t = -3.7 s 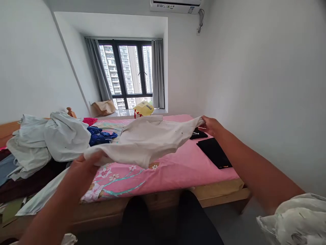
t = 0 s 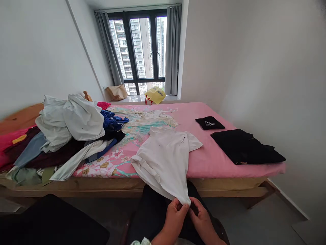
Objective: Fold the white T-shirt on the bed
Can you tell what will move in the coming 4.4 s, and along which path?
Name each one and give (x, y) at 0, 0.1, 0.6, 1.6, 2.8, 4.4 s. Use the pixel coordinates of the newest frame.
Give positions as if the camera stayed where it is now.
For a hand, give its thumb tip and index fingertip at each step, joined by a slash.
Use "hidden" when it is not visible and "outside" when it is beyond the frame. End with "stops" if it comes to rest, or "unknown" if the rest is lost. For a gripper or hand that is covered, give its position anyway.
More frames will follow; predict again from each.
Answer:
white T-shirt: (167, 161) (167, 161) (169, 160) (169, 162) (172, 169) (194, 177)
left hand: (190, 203)/(190, 202) (191, 205)/(189, 207) (175, 194)/(183, 187) (133, 182)/(136, 181) (117, 191)/(115, 194) unknown
right hand: (186, 209)/(185, 200) (184, 209)/(183, 199) (201, 203)/(199, 198) (208, 199)/(206, 196) (236, 202)/(238, 198) outside

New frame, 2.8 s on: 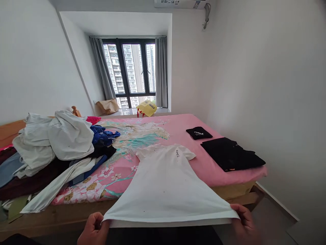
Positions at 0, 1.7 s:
white T-shirt: (166, 184) (185, 188)
right hand: (228, 212)/(230, 208) (286, 94)/(267, 105)

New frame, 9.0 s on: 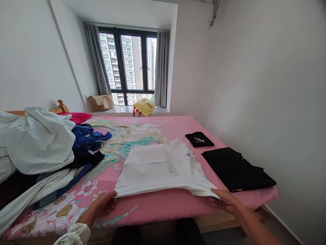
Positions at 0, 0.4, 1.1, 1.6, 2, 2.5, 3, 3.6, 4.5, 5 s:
white T-shirt: (160, 169) (160, 176) (162, 174) (164, 174) (164, 170) (163, 172) (164, 170) (163, 170) (159, 169) (159, 170)

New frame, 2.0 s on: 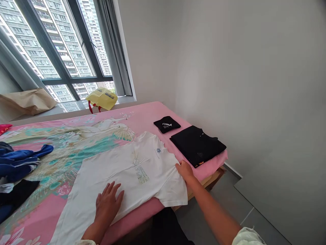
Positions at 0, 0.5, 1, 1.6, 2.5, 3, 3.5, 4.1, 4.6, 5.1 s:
white T-shirt: (122, 180) (123, 181) (123, 179) (125, 177) (122, 176) (124, 175) (131, 160) (137, 150) stops
left hand: (121, 191)/(120, 186) (116, 200)/(111, 190) (115, 202)/(111, 191) (115, 204)/(111, 193) unknown
right hand: (177, 164)/(179, 166) (174, 155)/(178, 160) (165, 156)/(164, 151) (163, 143)/(164, 141) (145, 137)/(144, 138) (145, 136)/(149, 135) (150, 134)/(149, 134) stops

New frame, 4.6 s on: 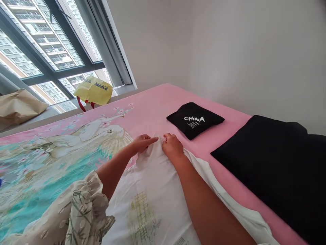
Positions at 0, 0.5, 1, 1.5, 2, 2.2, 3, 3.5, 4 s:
white T-shirt: (133, 218) (131, 227) outside outside outside outside outside stops
left hand: (157, 138)/(150, 144) (140, 158)/(136, 158) (89, 192)/(98, 183) (26, 234)/(24, 236) (33, 230)/(34, 230) (30, 230)/(27, 225) outside/(75, 216) outside outside
right hand: (166, 142)/(164, 136) (166, 140)/(165, 139) (131, 177)/(131, 181) (141, 169)/(132, 167) (141, 166)/(140, 164) (133, 165)/(131, 161) (126, 189)/(127, 172) stops

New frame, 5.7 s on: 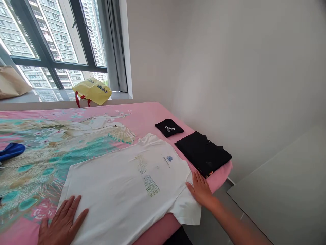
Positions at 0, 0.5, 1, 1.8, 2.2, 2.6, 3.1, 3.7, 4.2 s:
white T-shirt: (127, 189) (127, 189) (131, 180) (144, 175) (129, 199) stops
right hand: (186, 182)/(192, 172) (189, 181)/(192, 173) (198, 188)/(199, 194) (204, 177)/(200, 179) (178, 173)/(176, 165) (175, 180)/(177, 168) (174, 222)/(174, 196) (193, 225)/(186, 225) (183, 230)/(176, 224)

